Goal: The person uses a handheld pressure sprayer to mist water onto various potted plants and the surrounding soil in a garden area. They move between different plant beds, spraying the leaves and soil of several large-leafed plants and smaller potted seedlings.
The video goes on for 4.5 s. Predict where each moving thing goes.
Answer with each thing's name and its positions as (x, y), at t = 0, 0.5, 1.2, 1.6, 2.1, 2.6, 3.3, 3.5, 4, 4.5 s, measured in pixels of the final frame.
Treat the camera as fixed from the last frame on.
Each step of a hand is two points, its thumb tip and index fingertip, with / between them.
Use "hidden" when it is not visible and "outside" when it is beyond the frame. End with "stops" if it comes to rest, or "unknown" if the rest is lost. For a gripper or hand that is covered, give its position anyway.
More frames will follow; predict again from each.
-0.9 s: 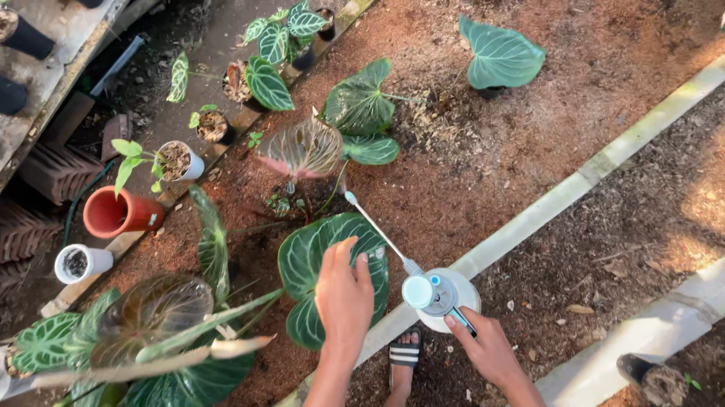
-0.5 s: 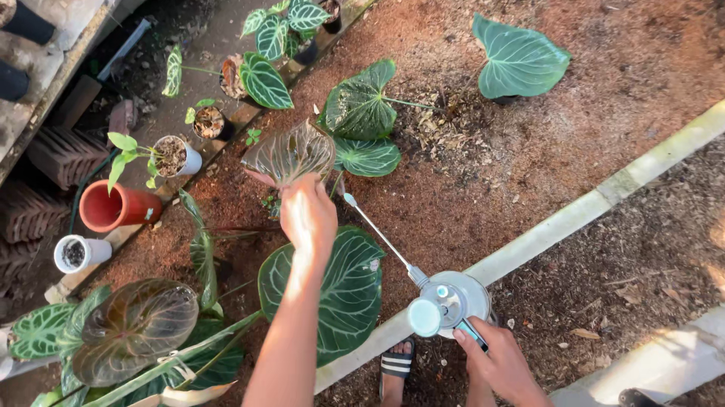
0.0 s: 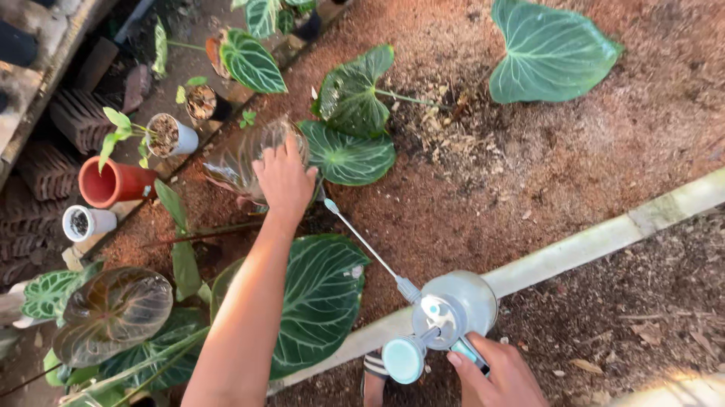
handheld pressure sprayer: (450, 313) (451, 296) (428, 297) (415, 314) (426, 307) (473, 340) (469, 327) (476, 322) (500, 291) (521, 263)
glossy bronze leaf with pink veins: (255, 162) (265, 161) (267, 165) (267, 170) (257, 166) (280, 166) stops
glossy dark green heart-shaped leaf: (353, 95) (353, 95) (353, 95) (353, 95) (353, 95) (353, 95) (353, 95) (353, 95) (353, 95) (380, 109)
left hand: (312, 172)/(289, 136) (270, 165)/(236, 120) (268, 171)/(228, 119) (270, 174)/(232, 124) (299, 187)/(264, 141) (309, 218)/(303, 209) (346, 267)/(345, 253) (350, 258)/(344, 242) (404, 179)/(395, 165) (394, 145)/(359, 124)
right hand: (457, 357)/(459, 347) (455, 340)/(464, 335) (430, 342)/(442, 336) (420, 360)/(421, 342) (422, 342)/(442, 342) (477, 375)/(478, 359) (481, 345)/(478, 366) (494, 348)/(492, 367) (499, 317)/(505, 322) (514, 287)/(510, 285)

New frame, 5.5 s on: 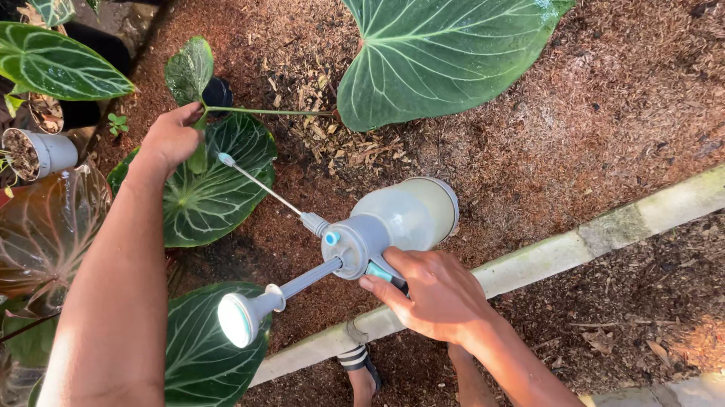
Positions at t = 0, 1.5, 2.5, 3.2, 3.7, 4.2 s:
handheld pressure sprayer: (377, 232) (423, 299) (423, 300) (405, 280) (421, 279) (440, 280)
glossy dark green heart-shaped leaf: (190, 79) outside stops
left hand: (198, 138)/(200, 104) (323, 251)/(329, 234) (342, 287)/(348, 266) (342, 279)/(344, 255) (344, 281)/(346, 256) (356, 264)/(354, 237)
right hand: (368, 284)/(398, 282) (428, 319)/(429, 345) (427, 312)/(429, 340) (412, 285)/(411, 314) (432, 287)/(432, 313) (446, 308)/(450, 331)

